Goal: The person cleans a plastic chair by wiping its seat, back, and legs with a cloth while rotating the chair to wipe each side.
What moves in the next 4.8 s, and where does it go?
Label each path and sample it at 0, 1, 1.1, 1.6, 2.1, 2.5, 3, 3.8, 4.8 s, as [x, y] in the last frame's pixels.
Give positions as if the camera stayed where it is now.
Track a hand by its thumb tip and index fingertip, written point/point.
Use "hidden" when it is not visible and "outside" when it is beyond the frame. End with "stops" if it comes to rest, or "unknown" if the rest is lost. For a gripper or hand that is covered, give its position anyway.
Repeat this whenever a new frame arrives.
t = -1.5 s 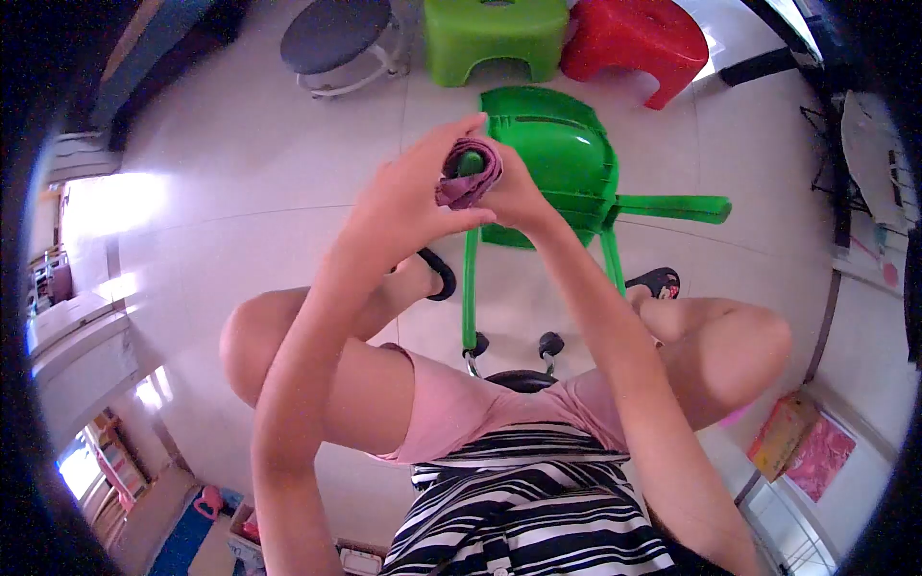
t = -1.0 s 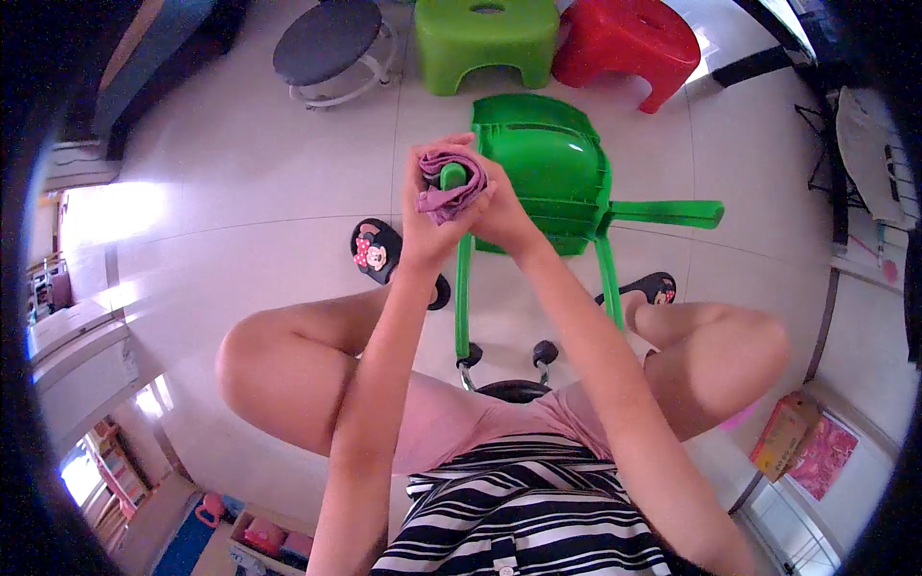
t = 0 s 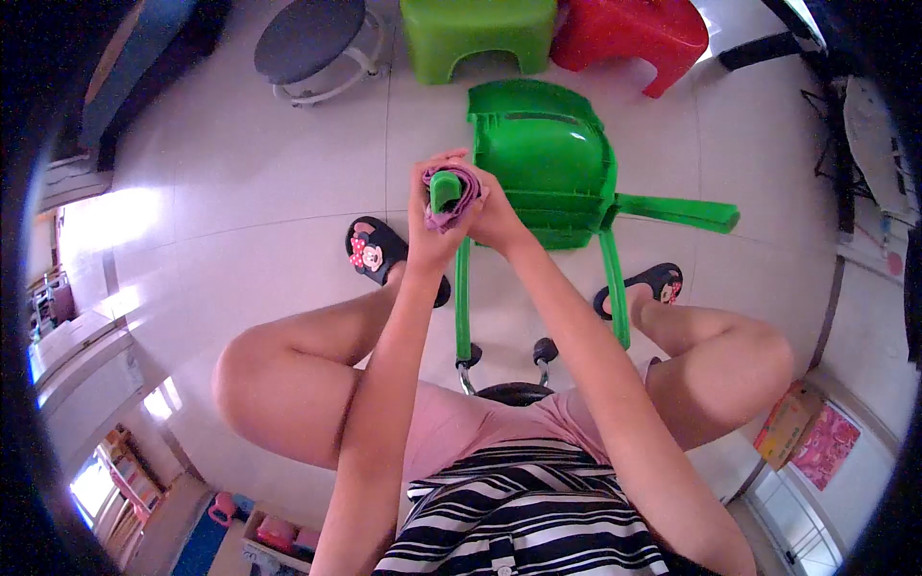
green plastic chair: [547, 194] [545, 185] [546, 185] [547, 182] [546, 185] [545, 188] [543, 202] [533, 228] [510, 266]
pink cloth: [454, 199] [461, 190] [461, 191] [464, 188] [467, 190] [453, 190] [467, 224] [600, 243] [581, 269]
left hand: [486, 198]/[453, 165] [484, 195]/[456, 170] [484, 197]/[457, 173] [483, 194]/[457, 174] [485, 194]/[458, 173] [487, 203]/[463, 173] [509, 257]/[449, 181] [527, 294]/[477, 239] [519, 305]/[484, 247]
right hand: [432, 211]/[428, 177] [450, 187]/[437, 174] [452, 182]/[439, 171] [453, 179]/[436, 173] [458, 168]/[441, 170] [451, 187]/[443, 173] [466, 240]/[464, 203] [583, 244]/[602, 212] [573, 262]/[575, 241]

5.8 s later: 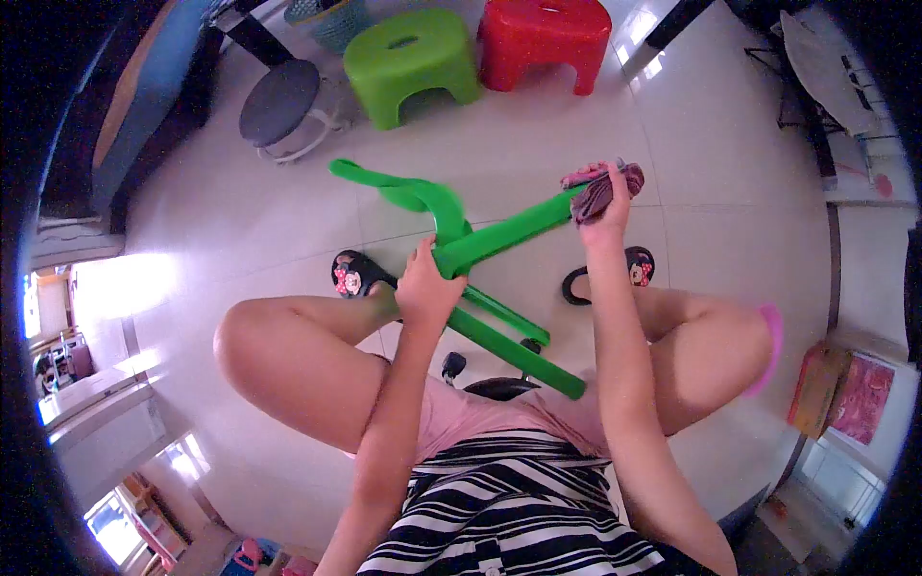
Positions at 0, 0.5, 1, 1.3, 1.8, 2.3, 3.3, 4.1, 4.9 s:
pink cloth: [602, 192] [594, 194] [503, 233] [500, 233] [503, 231] [542, 210] [635, 173] [604, 185] [550, 215]
right hand: [613, 166]/[603, 167] [605, 170]/[593, 174] [495, 210]/[484, 217] [489, 208]/[484, 216] [495, 203]/[499, 210] [540, 181]/[543, 187] [670, 148]/[643, 149] [637, 167]/[601, 161] [581, 184]/[546, 187]

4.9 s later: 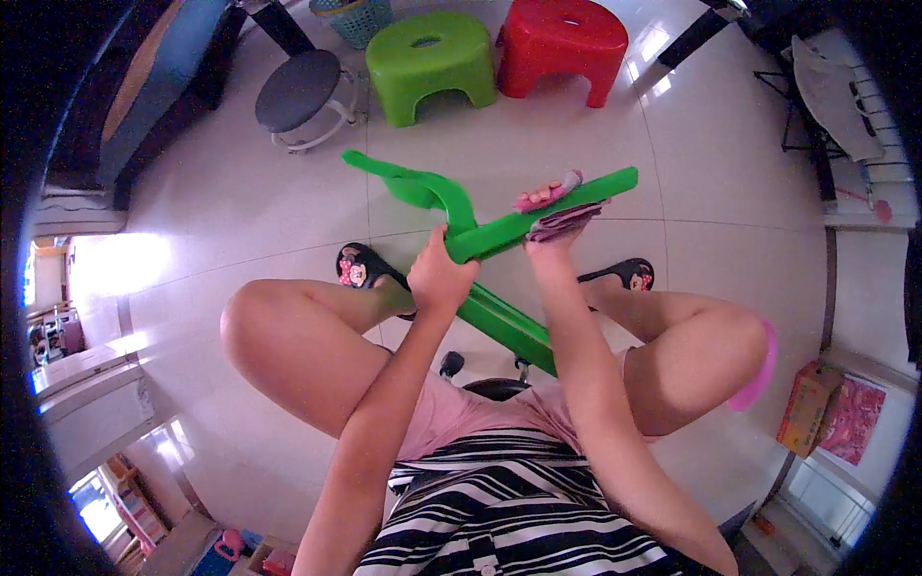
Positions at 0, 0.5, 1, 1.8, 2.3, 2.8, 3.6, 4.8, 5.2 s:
green plastic chair: [464, 236] [460, 237] [460, 237] [464, 235] [464, 235] [461, 235] [462, 235] [444, 260] [436, 259]
pink cloth: [562, 219] [522, 237] [525, 234] [616, 190] [586, 208] [520, 234] [572, 264] [529, 221] [466, 248]
left hand: [472, 261]/[445, 230] [474, 256]/[445, 228] [474, 259]/[445, 227] [473, 257]/[445, 227] [475, 255]/[446, 226] [474, 257]/[443, 224] [470, 262]/[440, 228] [480, 309]/[426, 283] [489, 315]/[428, 283]
right hand: [593, 191]/[560, 191] [550, 207]/[517, 205] [553, 198]/[519, 201] [635, 165]/[611, 166] [624, 186]/[586, 181] [547, 202]/[515, 205] [626, 262]/[587, 237] [516, 247]/[527, 213] [463, 279]/[448, 228]

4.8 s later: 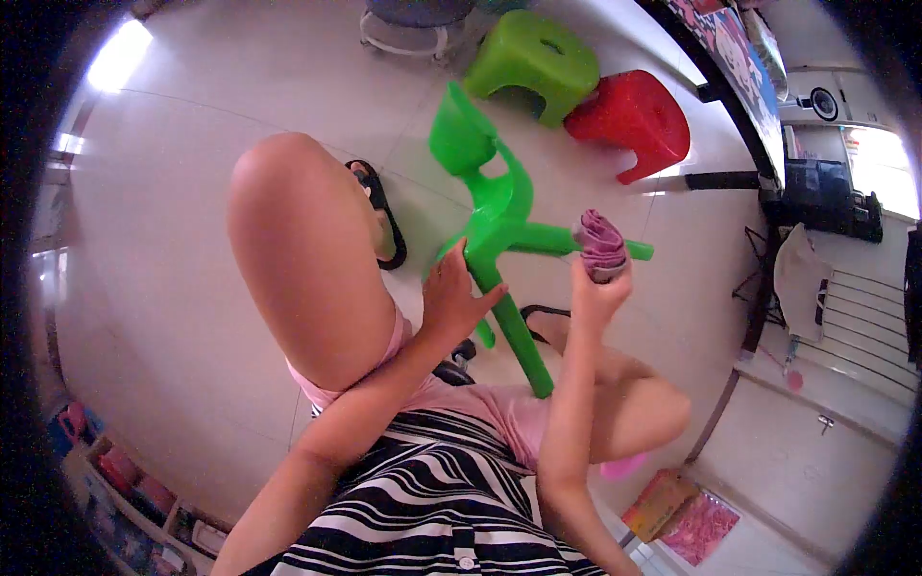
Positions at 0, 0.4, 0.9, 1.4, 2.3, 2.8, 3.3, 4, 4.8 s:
pink cloth: [601, 245] [528, 233] [524, 241] [491, 260] [533, 235] [485, 264] [532, 236] [497, 267] [518, 239]
right hand: [578, 257]/[601, 238] [505, 257]/[523, 207] [508, 271]/[513, 215] [485, 290]/[478, 250] [531, 255]/[525, 221] [481, 289]/[475, 258] [535, 251]/[530, 223] [489, 289]/[488, 261] [505, 264]/[512, 229]

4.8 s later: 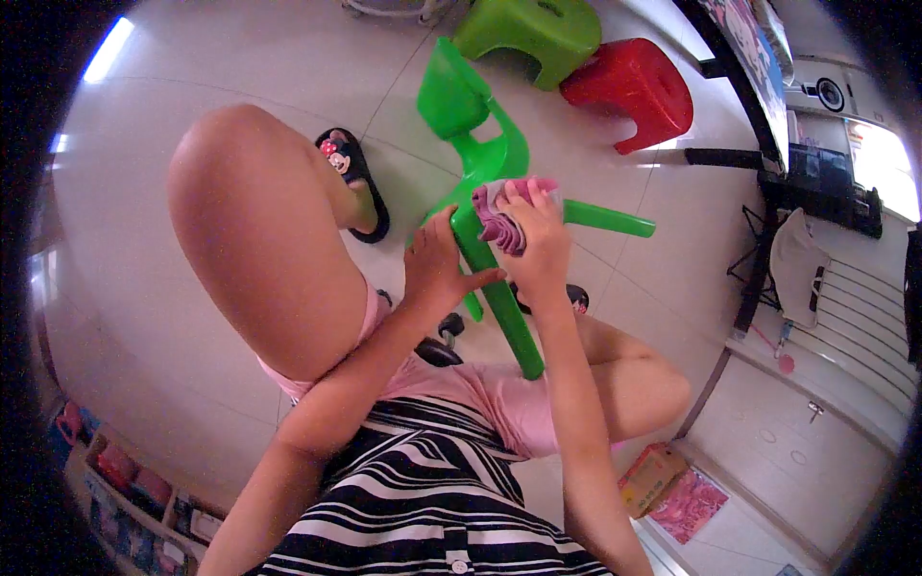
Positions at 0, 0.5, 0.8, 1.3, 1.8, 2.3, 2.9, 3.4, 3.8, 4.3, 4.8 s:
green plastic chair: [468, 202] [482, 190] [473, 200] [479, 178] [486, 184] [482, 195] [493, 185] [495, 190] [498, 186] [491, 201] [494, 201]
pink cloth: [509, 212] [478, 239] [514, 207] [498, 214] [467, 234] [534, 206] [518, 219] [492, 238] [497, 231] [559, 215] [639, 232]
left hand: [497, 276]/[451, 209] [480, 272]/[454, 214] [498, 280]/[452, 212] [495, 279]/[460, 212] [474, 261]/[466, 222] [496, 280]/[455, 211] [497, 278]/[455, 209] [477, 267]/[466, 214] [484, 281]/[454, 215] [498, 278]/[454, 208] [500, 278]/[456, 208]
right hand: [493, 239]/[502, 201] [473, 263]/[468, 233] [512, 221]/[514, 195] [497, 240]/[490, 206] [471, 266]/[458, 232] [533, 228]/[534, 196] [507, 247]/[508, 210] [485, 266]/[480, 238] [498, 253]/[488, 227] [552, 234]/[556, 203] [627, 248]/[644, 220]

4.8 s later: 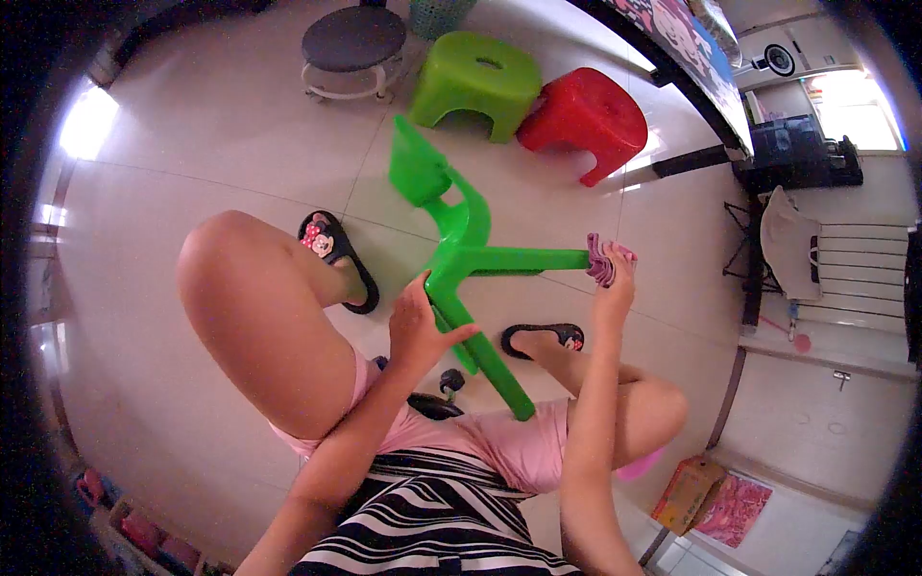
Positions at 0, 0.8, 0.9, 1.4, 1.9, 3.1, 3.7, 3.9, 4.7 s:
green plastic chair: [457, 261] [456, 255] [457, 255] [462, 236] [463, 234] [457, 256] [462, 240] [448, 263] [454, 258]
pink cloth: [605, 259] [552, 260] [535, 259] [460, 269] [462, 264] [442, 302] [449, 270] [458, 257] [547, 241]
left hand: [474, 329]/[424, 273] [472, 327]/[424, 272] [473, 328]/[424, 273] [459, 324]/[425, 271] [464, 328]/[423, 273] [451, 312]/[444, 283] [469, 340]/[424, 271] stops
right hand: [597, 276]/[607, 246] [548, 275]/[555, 241] [524, 271]/[533, 238] [456, 285]/[451, 254] [465, 287]/[463, 249] [443, 328]/[440, 291] [458, 276]/[460, 248] [462, 268]/[471, 239] [548, 252]/[558, 224]

